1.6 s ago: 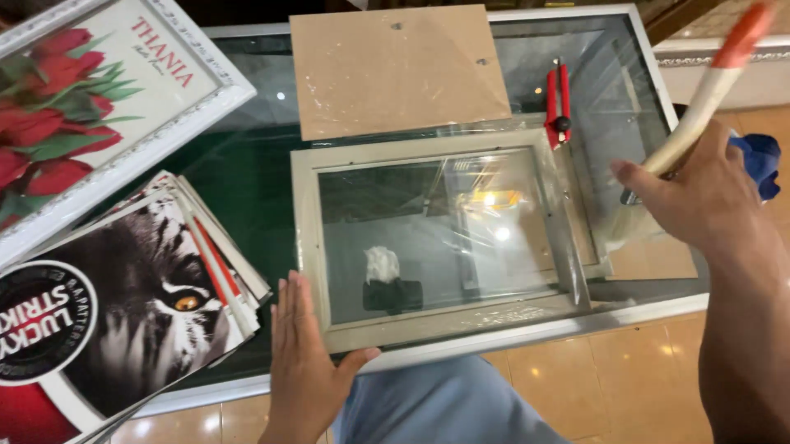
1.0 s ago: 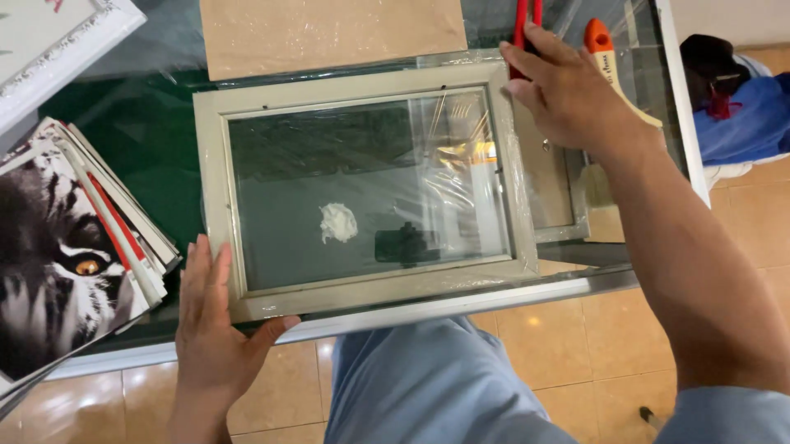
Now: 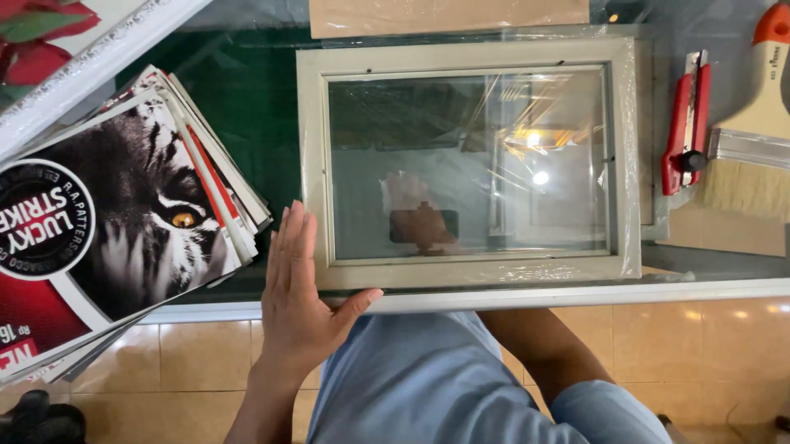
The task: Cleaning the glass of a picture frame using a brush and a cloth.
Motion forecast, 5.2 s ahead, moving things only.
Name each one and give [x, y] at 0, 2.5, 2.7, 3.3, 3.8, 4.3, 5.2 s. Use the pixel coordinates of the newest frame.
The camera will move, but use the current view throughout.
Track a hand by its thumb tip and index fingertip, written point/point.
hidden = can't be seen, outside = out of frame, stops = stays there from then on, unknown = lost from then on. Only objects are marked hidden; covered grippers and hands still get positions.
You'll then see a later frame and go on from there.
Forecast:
crumpled white tissue: [402, 192] [563, 57] [621, 59] [510, 76] [333, 87] [362, 248] [350, 102]
beige picture frame with glass: [469, 165] [375, 225] [375, 225] [463, 161] [470, 170] [473, 169] [488, 167]
left hand: [380, 291]/[311, 217] [173, 125]/outside [189, 273]/[99, 166] [316, 199]/[302, 156] [316, 200]/[302, 156] [314, 199]/[305, 158] [324, 103]/[343, 95]
right hand: [404, 222]/[397, 188] [587, 85]/[596, 67] [630, 95]/[645, 69] [531, 121]/[539, 89] [377, 104]/[356, 75] [405, 238]/[375, 228] [502, 147]/[505, 88]

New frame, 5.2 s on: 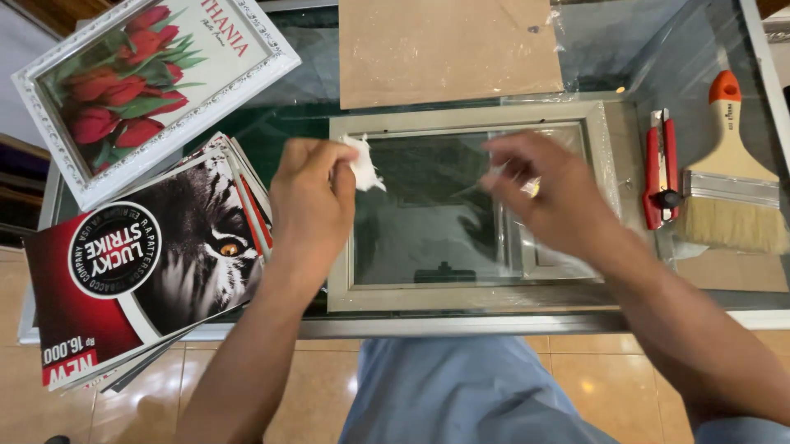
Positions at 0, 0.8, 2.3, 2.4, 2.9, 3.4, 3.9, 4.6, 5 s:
crumpled white tissue: [360, 164] [406, 156] [589, 156] [590, 164] [585, 219] [565, 254] [402, 256] [492, 220] [596, 196]
left hand: [345, 166]/[359, 160] [394, 167]/[397, 142] [581, 159]/[586, 139] [586, 164]/[578, 148] [570, 225]/[578, 198] [552, 261]/[546, 254] [391, 279]/[406, 245] [475, 234]/[485, 206] [568, 197]/[569, 194]
right hand: [483, 191]/[480, 148] [609, 130]/[610, 139] [610, 130]/[605, 89] [620, 127]/[609, 82] [604, 130]/[602, 92] [600, 132]/[599, 90] [607, 136]/[624, 94] [602, 132]/[613, 97] [599, 138]/[601, 101]

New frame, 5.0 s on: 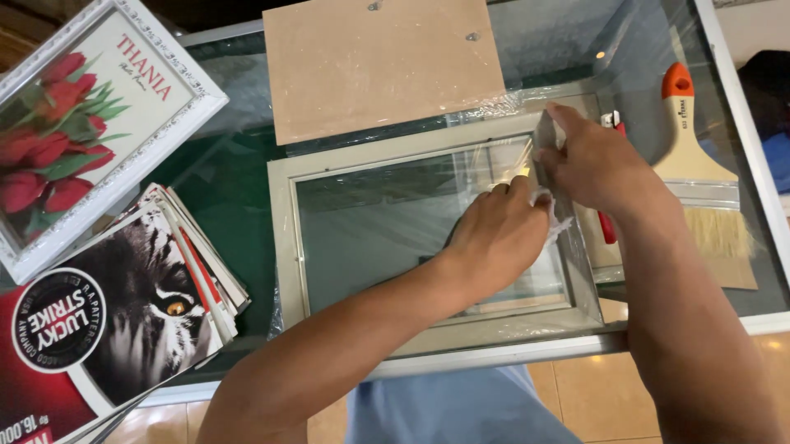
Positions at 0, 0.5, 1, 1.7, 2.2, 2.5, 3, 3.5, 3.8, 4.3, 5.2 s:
crumpled white tissue: [551, 216] [360, 244] [397, 204] [523, 152] [533, 191] [540, 240] [534, 182] [339, 192] [314, 202] [302, 219] [335, 307]
beige picture frame with glass: [430, 238] [436, 243] [433, 238] [421, 239] [423, 238] [423, 240] [424, 235] [426, 232] [425, 235] [425, 256] [428, 237]
left hand: [521, 219]/[524, 214] [354, 261]/[363, 228] [391, 217]/[392, 189] [513, 166]/[522, 141] [514, 203]/[529, 181] [523, 252]/[538, 228] [522, 204]/[530, 176] [337, 204]/[333, 190] [307, 204]/[290, 194] [360, 357]/[278, 295] [368, 351]/[285, 292]
right hand: [546, 155]/[548, 111] [554, 157]/[558, 118] [551, 155]/[558, 116] [554, 160]/[547, 109] [545, 155]/[545, 111] [548, 156]/[545, 111] [546, 160]/[543, 114] [542, 156]/[548, 113] [544, 154]/[551, 113] [308, 267]/[284, 204] [336, 399]/[324, 301]

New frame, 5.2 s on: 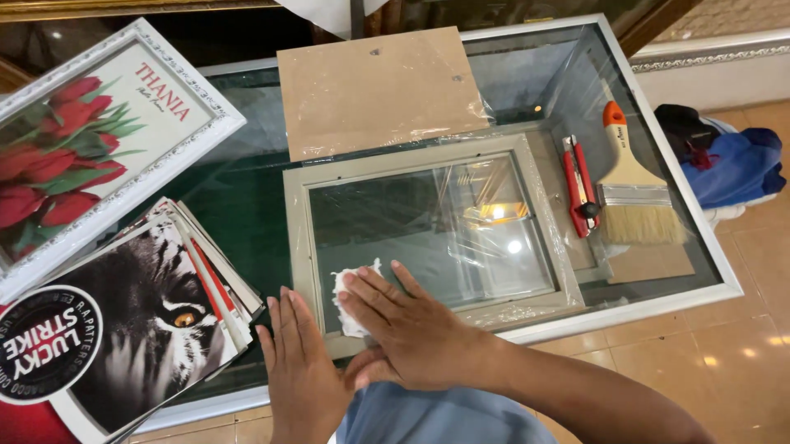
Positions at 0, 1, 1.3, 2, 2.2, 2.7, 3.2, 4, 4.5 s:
crumpled white tissue: [353, 300] [506, 260] [515, 256] [358, 308] [458, 221] [404, 227] [320, 215] [478, 204] [378, 198]
right hand: [360, 388]/[341, 295] [525, 267]/[506, 250] [520, 268]/[521, 263] [381, 308]/[381, 300] [460, 230]/[454, 223] [434, 248]/[423, 226] [344, 221]/[330, 214] [489, 216]/[469, 208] [405, 212]/[393, 192]

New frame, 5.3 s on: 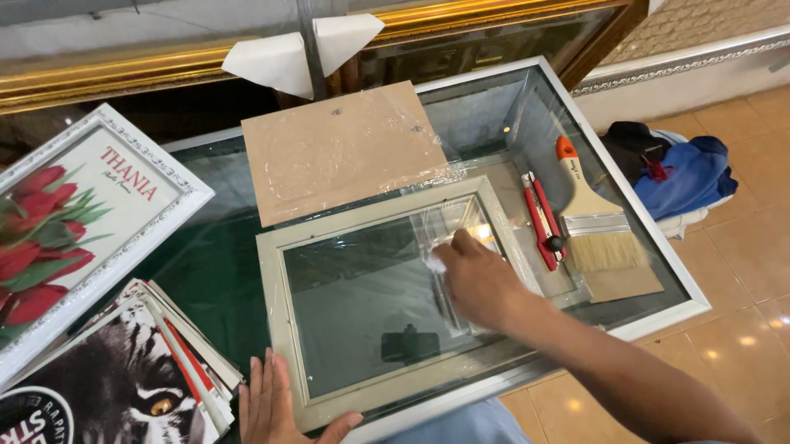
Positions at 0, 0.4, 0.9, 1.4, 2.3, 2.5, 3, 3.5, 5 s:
crumpled white tissue: [436, 260] [392, 326] [449, 222] [489, 323] [454, 334] [431, 304] [394, 286] [387, 319] [347, 380]
right hand: [453, 275]/[442, 261] [417, 338]/[389, 332] [468, 220]/[447, 219] [516, 315]/[489, 315] [474, 327]/[451, 330] [451, 302]/[430, 309] [411, 285]/[396, 290] [408, 327]/[385, 332] [377, 377]/[359, 372]

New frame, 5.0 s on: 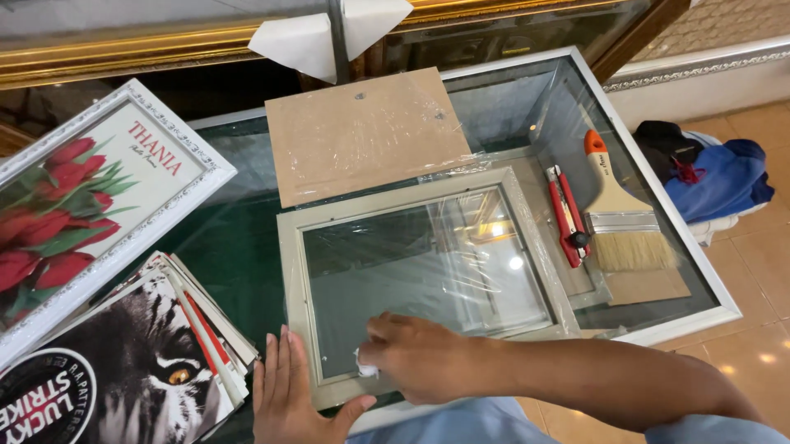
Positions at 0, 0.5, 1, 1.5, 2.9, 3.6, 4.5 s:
crumpled white tissue: [365, 363] [316, 235] [329, 335] [357, 357] [337, 226] [448, 204] [483, 215]
left hand: [374, 395]/[289, 333] [377, 394]/[279, 330] [378, 395]/[281, 330] [339, 379]/[284, 334] [333, 229]/[332, 221] [447, 217]/[442, 207] [480, 219]/[471, 197]
right hand: [395, 363]/[377, 357] [342, 235]/[311, 229] [354, 343]/[333, 333] [350, 355]/[335, 347] [508, 182]/[510, 172] [513, 183]/[509, 174] [515, 181]/[509, 174]

